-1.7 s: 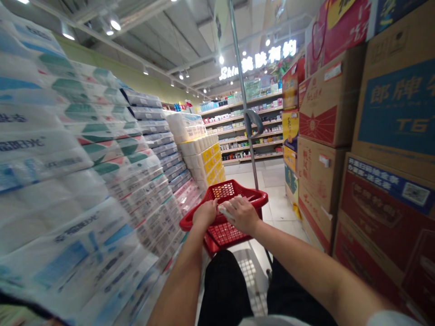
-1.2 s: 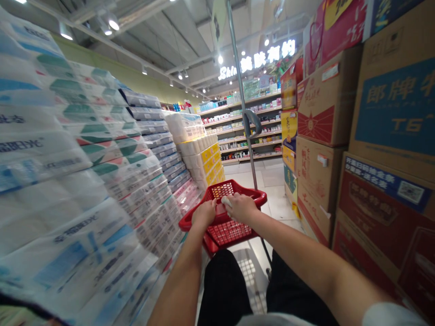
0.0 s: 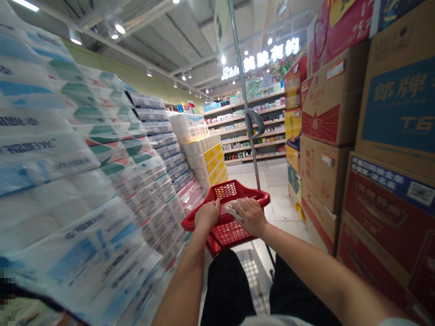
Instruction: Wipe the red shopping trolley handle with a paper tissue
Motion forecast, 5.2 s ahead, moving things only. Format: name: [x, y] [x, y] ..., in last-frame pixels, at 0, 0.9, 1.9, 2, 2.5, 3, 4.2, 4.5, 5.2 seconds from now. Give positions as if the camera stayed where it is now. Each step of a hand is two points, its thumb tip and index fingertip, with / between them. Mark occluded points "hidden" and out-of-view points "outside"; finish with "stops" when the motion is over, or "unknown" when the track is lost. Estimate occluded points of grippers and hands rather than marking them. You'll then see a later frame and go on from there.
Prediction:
crumpled white paper tissue: [232, 210] [237, 209] [239, 203] [240, 202] [241, 209] [242, 210] [239, 209] [238, 205] [237, 209]
right hand: [234, 216]/[230, 203] [236, 212]/[235, 201] [239, 203]/[243, 201] [239, 202]/[243, 201] [241, 208]/[241, 201] [242, 209]/[241, 201] [239, 212]/[239, 201] stops

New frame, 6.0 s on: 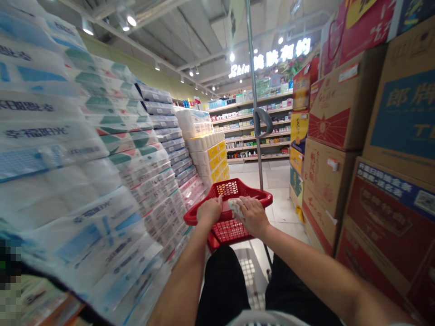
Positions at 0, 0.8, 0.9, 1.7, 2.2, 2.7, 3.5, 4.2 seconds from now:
crumpled white paper tissue: [235, 207] [231, 207] [231, 207] [231, 209] [231, 208] [232, 209] [235, 207] [236, 198]
right hand: [236, 213]/[235, 201] [230, 212]/[232, 200] [231, 214]/[232, 201] [231, 213]/[232, 201] [232, 214]/[232, 202] [232, 216]/[232, 203] [235, 211]/[237, 200] [237, 202]/[241, 199]

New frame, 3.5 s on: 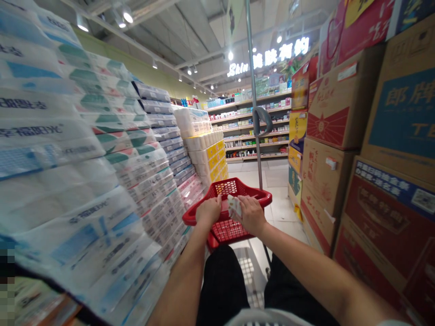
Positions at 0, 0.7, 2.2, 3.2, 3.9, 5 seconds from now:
crumpled white paper tissue: [234, 206] [235, 198] [234, 201] [238, 206] [232, 204] [234, 209]
left hand: [220, 195]/[219, 204] [221, 195]/[218, 204] [220, 196]/[218, 205] [220, 196]/[218, 204] [226, 203]/[226, 203] [225, 204]/[225, 203]
right hand: [234, 210]/[236, 199] [236, 202]/[240, 198] [234, 207]/[237, 197] [240, 209]/[234, 201] [236, 210]/[230, 196] [236, 219]/[231, 206]

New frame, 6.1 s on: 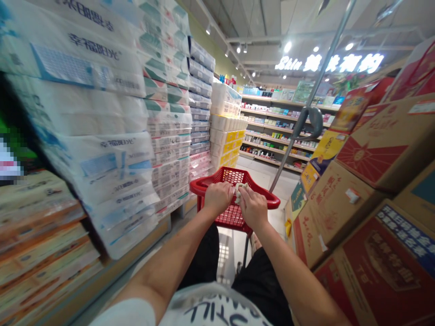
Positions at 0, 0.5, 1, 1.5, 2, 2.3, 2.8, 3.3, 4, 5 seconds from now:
crumpled white paper tissue: [239, 192] [240, 197] [239, 197] [238, 189] [239, 192] [240, 191] [239, 194] [239, 196] [238, 191] [251, 200]
right hand: [242, 196]/[239, 188] [243, 204]/[239, 194] [243, 208]/[237, 200] [240, 193]/[239, 184] [241, 193]/[240, 185] [242, 188]/[242, 182] [238, 200]/[239, 188] [240, 207]/[236, 197] [240, 196]/[239, 188] [253, 203]/[253, 196]

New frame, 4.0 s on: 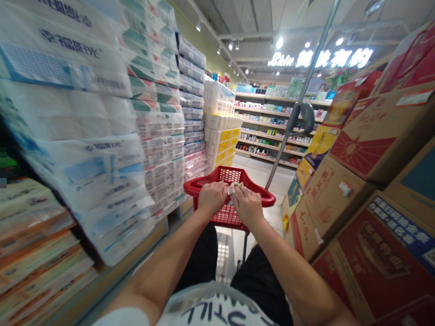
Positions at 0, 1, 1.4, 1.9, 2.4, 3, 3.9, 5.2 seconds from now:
red shopping trolley: [228, 199] [228, 199] [228, 197] [223, 196] [223, 198] [235, 196] [244, 199] [237, 197]
crumpled white paper tissue: [233, 190] [246, 199] [247, 197] [238, 199] [247, 206] [238, 199] [230, 205] [243, 193]
left hand: [228, 187]/[228, 186] [228, 188]/[229, 185] [225, 187]/[226, 184] [228, 190]/[231, 187] [235, 195]/[237, 198] [233, 190]/[234, 195] [227, 189]/[230, 197] [227, 189]/[229, 196]
right hand: [235, 195]/[234, 187] [248, 202]/[248, 194] [250, 193]/[251, 197] [241, 198]/[242, 198] [250, 209]/[245, 201] [233, 207]/[240, 200] [228, 215]/[229, 203] [246, 192]/[242, 185]

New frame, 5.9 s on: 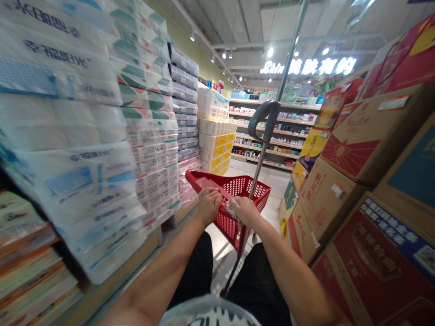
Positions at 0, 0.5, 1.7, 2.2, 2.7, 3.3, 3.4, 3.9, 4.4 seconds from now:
crumpled white paper tissue: [232, 208] [234, 213] [228, 207] [228, 207] [229, 203] [233, 205] [234, 200] stops
left hand: [220, 196]/[223, 204] [219, 196]/[222, 204] [224, 211]/[228, 203] [224, 211]/[227, 203] [227, 203]/[230, 196] [231, 203]/[233, 196] stops
right hand: [231, 199]/[229, 209] [236, 211]/[231, 206] [228, 205]/[227, 209] [228, 206]/[226, 205] [231, 203]/[229, 197] [235, 206]/[232, 198] [233, 203]/[231, 197] [233, 199]/[232, 196] [233, 199]/[232, 196]

